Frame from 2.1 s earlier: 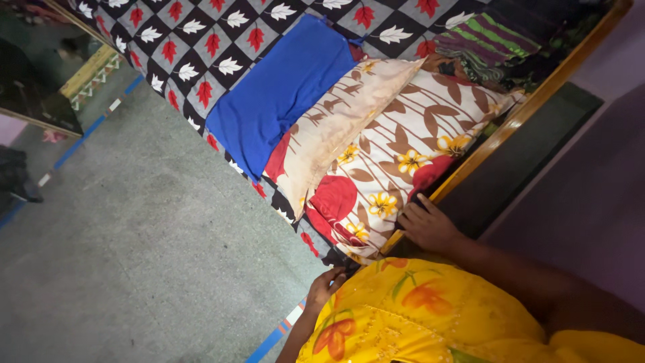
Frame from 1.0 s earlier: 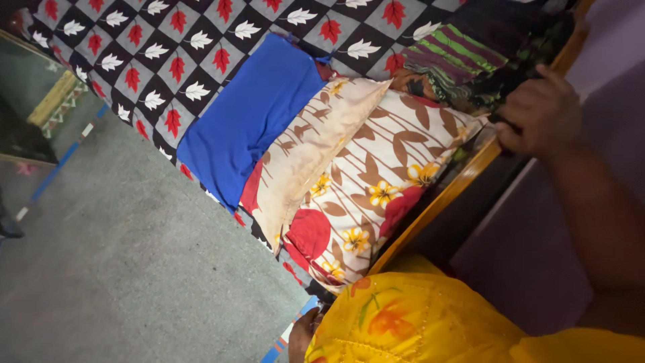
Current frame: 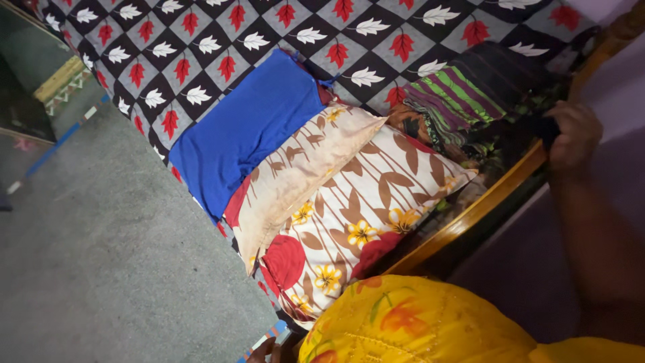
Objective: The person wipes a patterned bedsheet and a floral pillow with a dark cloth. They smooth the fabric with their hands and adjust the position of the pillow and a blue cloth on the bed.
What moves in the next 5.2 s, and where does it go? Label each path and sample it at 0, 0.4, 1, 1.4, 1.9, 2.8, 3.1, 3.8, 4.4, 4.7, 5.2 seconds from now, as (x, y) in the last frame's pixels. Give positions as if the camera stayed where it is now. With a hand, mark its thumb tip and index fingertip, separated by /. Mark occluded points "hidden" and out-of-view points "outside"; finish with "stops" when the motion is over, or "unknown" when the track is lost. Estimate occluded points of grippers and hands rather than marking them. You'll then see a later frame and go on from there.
small dark cloth: (547, 130) (545, 127) (506, 162) (436, 220) (430, 230) (504, 167) (525, 130) (529, 114) (538, 113) (547, 99) hidden
left hand: (276, 338)/(272, 332) (281, 339)/(275, 330) (283, 338)/(279, 329) (288, 337)/(286, 328) (304, 314)/(299, 311) (361, 203)/(356, 196) (380, 201)/(374, 194) (349, 251)/(356, 246) (344, 253)/(347, 250) stops
right hand: (560, 132)/(548, 121) (547, 135)/(552, 123) (497, 171)/(513, 161) (430, 221)/(442, 214) (424, 234)/(432, 219) (509, 181)/(508, 158) (532, 134)/(525, 134) (537, 122)/(530, 116) (560, 115)/(534, 116) (565, 103)/(554, 98) (562, 82)/(561, 79)

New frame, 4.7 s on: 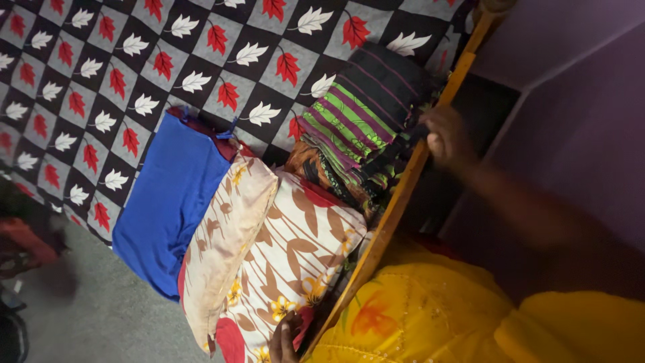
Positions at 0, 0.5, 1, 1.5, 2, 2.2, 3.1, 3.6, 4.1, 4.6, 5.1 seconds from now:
small dark cloth: (417, 131) hidden hidden hidden (411, 127) (401, 144) (392, 199) (384, 221) (394, 194) (410, 157) (428, 112)
right hand: (432, 136)/(427, 124) (445, 83)/(447, 73) (442, 73)/(447, 55) (429, 96)/(438, 81) (412, 136)/(412, 127) (398, 157)/(400, 144) (361, 261)/(363, 238) (374, 246)/(379, 218) (400, 212)/(393, 183) (421, 174)/(407, 150) (426, 114)/(428, 111)

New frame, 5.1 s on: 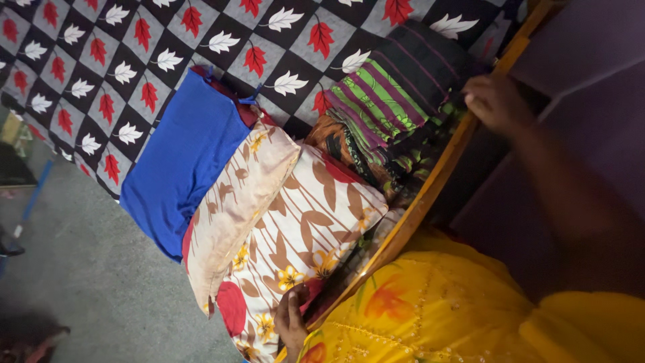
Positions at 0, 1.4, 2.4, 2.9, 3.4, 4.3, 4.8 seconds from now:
small dark cloth: (467, 97) hidden hidden hidden hidden hidden (280, 226)
left hand: (292, 296)/(302, 287) (300, 284)/(305, 278) (300, 288)/(304, 281) (301, 287)/(306, 280) (307, 288)/(310, 279) (304, 317)/(316, 305) (283, 299)/(289, 287)
right hand: (466, 98)/(467, 97) (458, 118)/(463, 118) (453, 136)/(460, 130) (391, 243)/(390, 221) (338, 299)/(350, 275) (306, 332)/(324, 307) (251, 221)/(270, 208)

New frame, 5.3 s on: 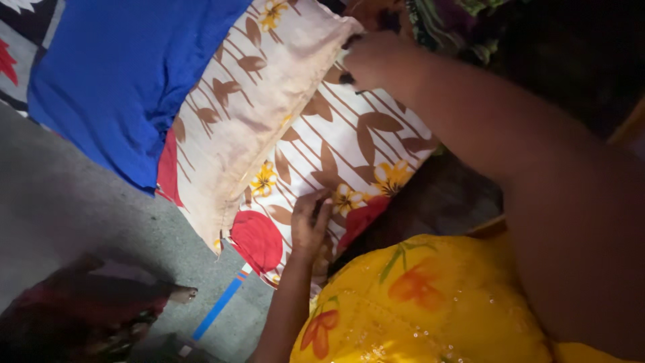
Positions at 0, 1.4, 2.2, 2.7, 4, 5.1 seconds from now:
small dark cloth: (348, 69) (344, 208) (303, 123) (315, 116) (328, 178) (270, 248)
left hand: (328, 201)/(325, 191) (321, 197)/(309, 177) (304, 141)/(294, 122) (309, 147)/(310, 118) (327, 206)/(332, 191) (273, 271)/(266, 256)
right hand: (355, 85)/(356, 69) (340, 203)/(350, 196) (414, 116)/(386, 98) (416, 141)/(385, 121) (417, 115)/(393, 102) (417, 101)/(391, 93)

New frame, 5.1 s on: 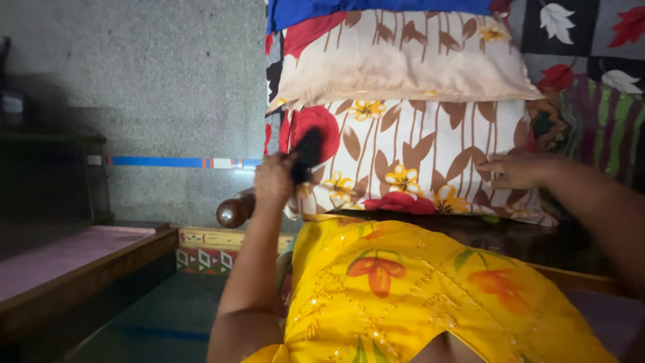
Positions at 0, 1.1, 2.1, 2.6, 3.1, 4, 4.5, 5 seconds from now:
small dark cloth: (305, 154) (273, 173) (304, 180) (254, 174) (271, 186) (270, 187) (271, 184) (272, 182)
left hand: (288, 170)/(295, 156) (273, 185)/(270, 171) (296, 203)/(292, 188) (251, 190)/(243, 178) (262, 195)/(262, 187) (262, 202)/(266, 189) (261, 198)/(262, 185) (265, 198)/(268, 187)
right hand: (492, 188)/(479, 166) (570, 110)/(576, 93) (569, 93)/(571, 71) (525, 130)/(527, 114) (469, 174)/(470, 161) (369, 194)/(372, 174) (362, 190)/(365, 170) (347, 194)/(349, 176)

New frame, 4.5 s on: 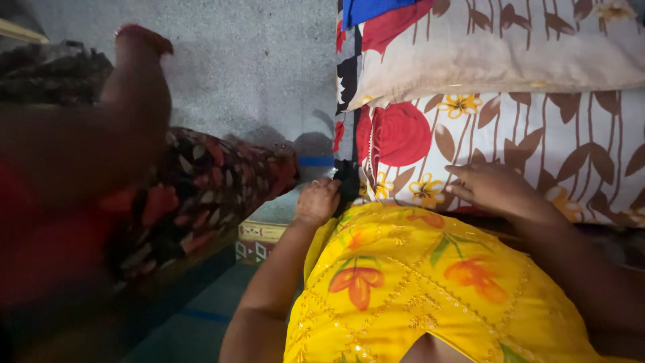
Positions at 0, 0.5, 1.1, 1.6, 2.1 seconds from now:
small dark cloth: (347, 182) (348, 180) (255, 162) (239, 153) (226, 134)
left hand: (338, 196)/(338, 183) (341, 196)/(344, 184) (248, 168)/(248, 158) (231, 158)/(234, 148) (219, 139)/(220, 129)
right hand: (451, 190)/(452, 169) (432, 194)/(432, 174) (414, 181)/(435, 159) (422, 180)/(440, 164) (426, 178)/(441, 164)

